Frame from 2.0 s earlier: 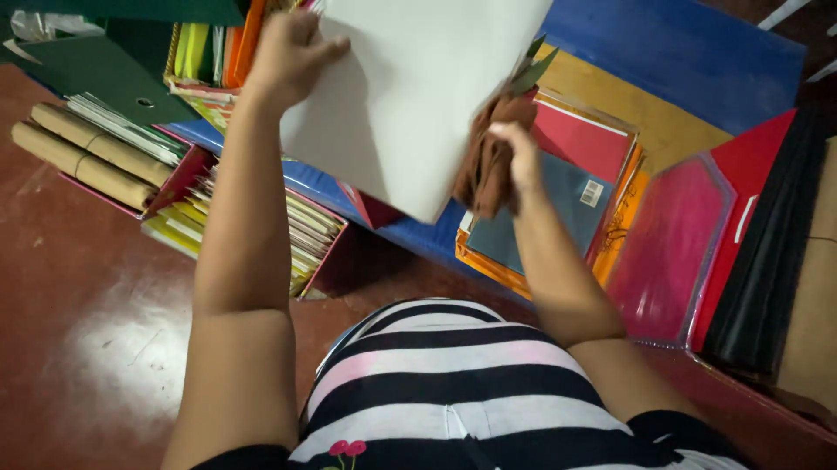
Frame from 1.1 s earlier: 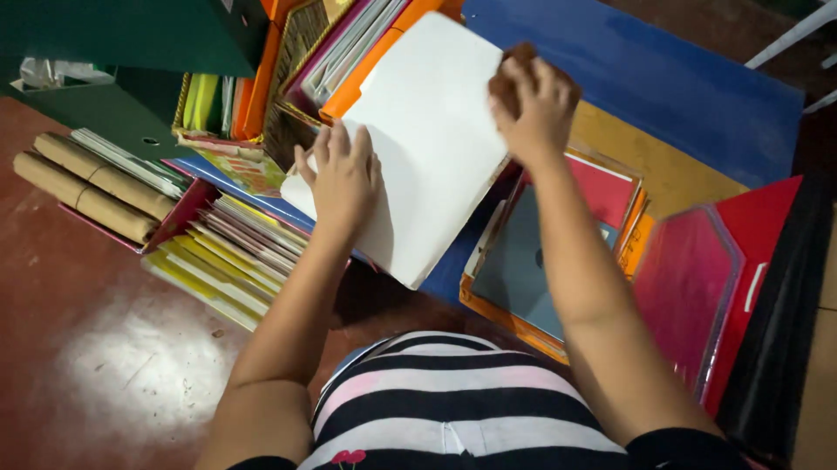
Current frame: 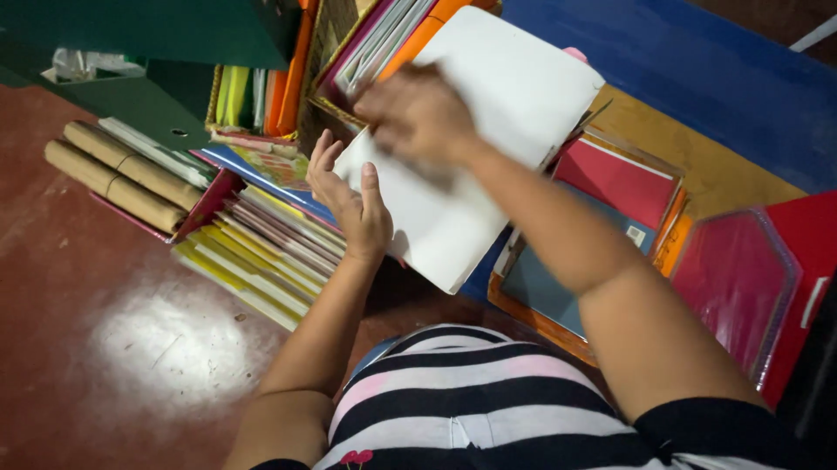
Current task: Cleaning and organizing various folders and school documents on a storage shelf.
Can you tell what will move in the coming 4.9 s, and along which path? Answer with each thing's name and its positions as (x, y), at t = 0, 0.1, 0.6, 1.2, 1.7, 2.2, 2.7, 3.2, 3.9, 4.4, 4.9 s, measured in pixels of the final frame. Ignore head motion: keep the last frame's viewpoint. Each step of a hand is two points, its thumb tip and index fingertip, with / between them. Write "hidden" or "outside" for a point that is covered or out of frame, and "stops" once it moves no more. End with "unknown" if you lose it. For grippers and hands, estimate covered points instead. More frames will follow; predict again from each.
white KRA document folder: (481, 131) (456, 156) (466, 134) (466, 134) (470, 147) (447, 147) (454, 144) (462, 143) (454, 139) (462, 133) (464, 135)
brown cleaning cloth: (412, 111) (507, 42) (412, 140) (435, 187) (456, 119) (541, 71) (547, 100) (452, 221) (515, 130) (568, 86) (576, 77)
left hand: (370, 167)/(342, 143) (358, 172)/(332, 147) (291, 165)/(301, 145) (388, 167)/(388, 145) (408, 168)/(392, 129) (451, 185)/(436, 135) (436, 173)/(431, 134) (410, 179)/(427, 138) (413, 164)/(424, 132) stops
right hand: (373, 132)/(359, 111) (442, 64)/(441, 39) (398, 196)/(373, 172) (423, 259)/(405, 224) (422, 168)/(411, 125) (520, 98)/(526, 61) (512, 139)/(514, 110) (433, 295)/(416, 258) (471, 166)/(483, 125) (531, 93)/(552, 55) (540, 92)/(562, 52)

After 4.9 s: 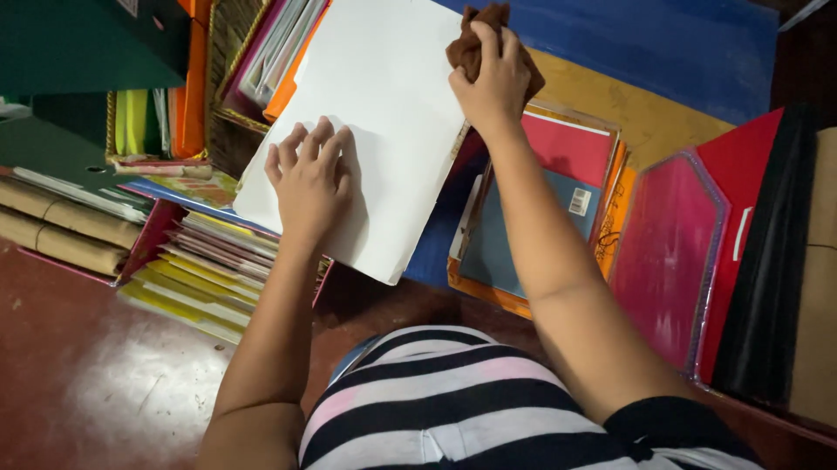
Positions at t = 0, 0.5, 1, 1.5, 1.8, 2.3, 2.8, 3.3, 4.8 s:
white KRA document folder: (377, 131) (374, 131) (370, 145) (381, 149) (380, 163) (319, 104) (395, 149) (392, 142) (398, 161)
brown cleaning cloth: (490, 52) (442, 103) (444, 112) (455, 139) (452, 213) (394, 146) (540, 170) (530, 158) (488, 202)
left hand: (340, 169)/(344, 130) (339, 167)/(346, 134) (326, 152)/(317, 135) (310, 152)/(267, 146) (297, 167)/(284, 150) (290, 82)/(273, 88) (417, 222)/(417, 220) (423, 228)/(394, 200) (391, 197)/(387, 195)
right hand: (460, 72)/(470, 29) (403, 144)/(412, 96) (398, 158)/(400, 115) (434, 177)/(438, 139) (439, 227)/(464, 182) (426, 156)/(423, 56) (550, 142)/(576, 118) (528, 171)/(542, 116) (522, 186)/(494, 158)

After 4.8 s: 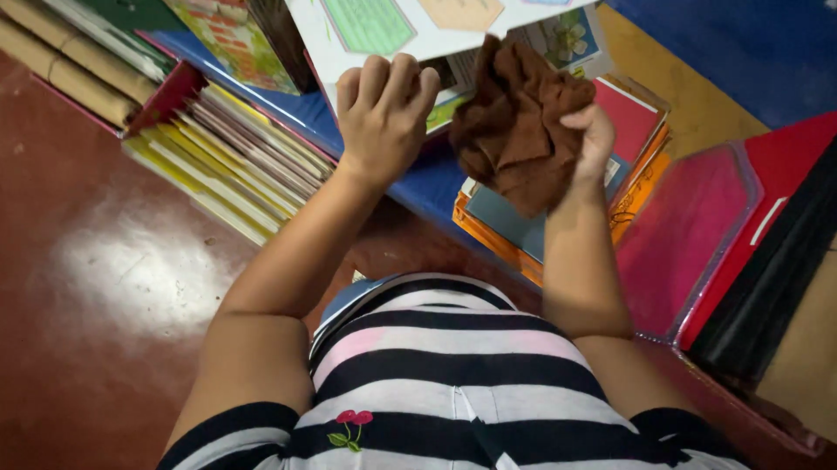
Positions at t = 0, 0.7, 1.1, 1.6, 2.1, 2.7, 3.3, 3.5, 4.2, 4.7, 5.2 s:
white KRA document folder: (445, 33) (444, 32) (451, 29) (433, 30) (424, 29) (452, 18) (426, 31) (450, 25) (443, 53) (428, 25) (427, 15)
brown cleaning cloth: (518, 124) (508, 5) outside outside outside outside outside outside outside outside outside
left hand: (425, 76)/(422, 69) outside (363, 23)/outside (363, 36)/(354, 0) (364, 56)/(369, 29) (392, 72)/(395, 54) (395, 62)/(401, 35) (386, 74)/(392, 53) (283, 8)/outside outside (319, 55)/(286, 29)
right hand: (559, 113)/(539, 76) (553, 8)/outside (460, 56)/outside outside outside outside outside outside outside outside (395, 14)/outside

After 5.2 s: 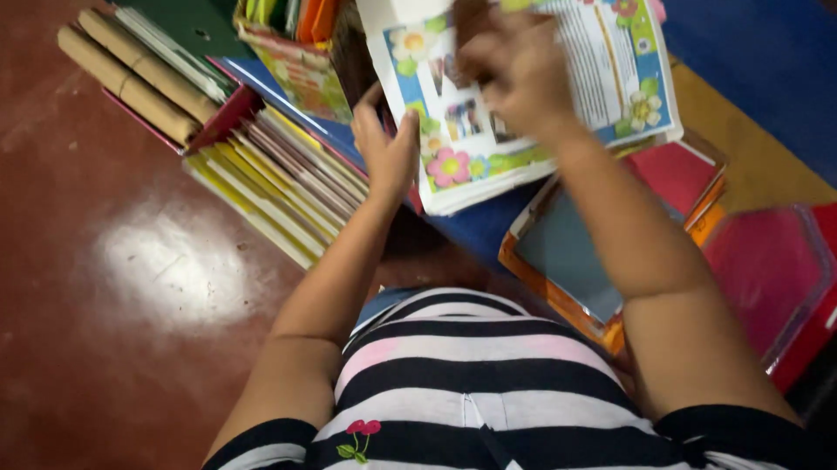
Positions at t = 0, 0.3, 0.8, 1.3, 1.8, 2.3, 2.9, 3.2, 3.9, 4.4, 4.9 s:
white KRA document folder: (523, 85) (526, 101) (505, 99) (516, 90) (514, 77) (529, 88) (532, 73) (532, 60) (521, 76) (525, 91) (546, 96)
brown cleaning cloth: (481, 37) (620, 59) (606, 86) (656, 111) (679, 147) (699, 186) (680, 168) (571, 177) (654, 138) (580, 184) (456, 242)
left hand: (412, 114)/(382, 88) (411, 102)/(381, 77) (398, 95)/(378, 72) (490, 164)/(503, 110) (491, 193)/(498, 131) (578, 168)/(571, 105) (590, 141)/(582, 131) (587, 128)/(578, 115) (583, 128)/(574, 119) (577, 144)/(578, 116) (558, 125)/(560, 106)
right hand: (494, 84)/(471, 56) (626, 38)/(612, 48) (583, 125)/(592, 92) (628, 144)/(656, 115) (657, 161)/(696, 150) (680, 201)/(719, 189) (639, 193)/(679, 174) (554, 205)/(572, 180) (630, 164)/(643, 150) (564, 197)/(579, 180) (472, 261)/(464, 240)

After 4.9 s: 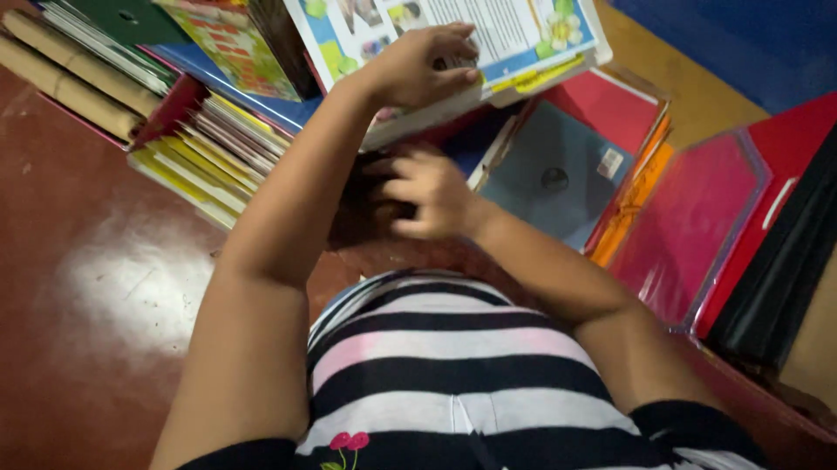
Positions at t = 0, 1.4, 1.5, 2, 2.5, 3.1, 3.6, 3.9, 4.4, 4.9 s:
white KRA document folder: (451, 46) (415, 15) (412, 17) (429, 37) (426, 27) (438, 14) (434, 20) (427, 13) (443, 26) (448, 51)
brown cleaning cloth: (369, 202) outside outside outside outside (524, 59) (501, 141) (465, 151) (497, 167) (497, 167)
left hand: (467, 75)/(468, 56) (323, 38)/(262, 8) (301, 20)/outside (290, 10)/outside (282, 9)/outside (353, 57)/(350, 30) (427, 110)/(440, 100) (425, 109)/(434, 98) outside outside
right hand: (389, 220)/(376, 199) outside outside (410, 44)/outside (472, 32)/outside (507, 96)/(541, 50) (491, 159)/(515, 129) (470, 123)/(488, 117) (442, 101)/(434, 102) (473, 108)/(482, 107)

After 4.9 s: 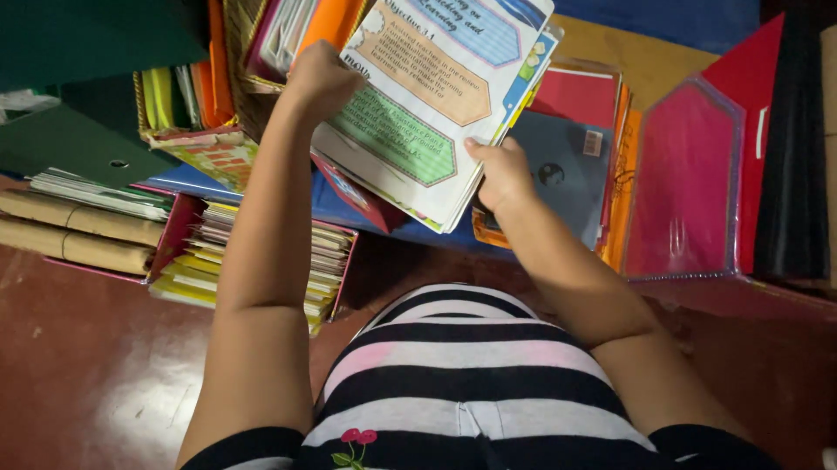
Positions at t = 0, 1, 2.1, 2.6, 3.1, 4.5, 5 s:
white KRA document folder: (434, 102) (592, 141) (589, 157) stops
dark green folder: hidden (604, 98) (604, 98) (604, 98) (460, 123) (406, 135) (406, 141)
left hand: (352, 83)/(341, 86) (539, 176)/(530, 165) (514, 148)/(503, 102) (413, 163)/(412, 153) (426, 168)/(423, 143) (380, 160)/(376, 147) (390, 163)/(387, 156)
right hand: (473, 143)/(479, 139) (644, 187)/(682, 154) (534, 137)/(546, 83) (471, 121)/(462, 107) (467, 123)/(461, 110) (433, 132)/(426, 108) (440, 131)/(433, 108)

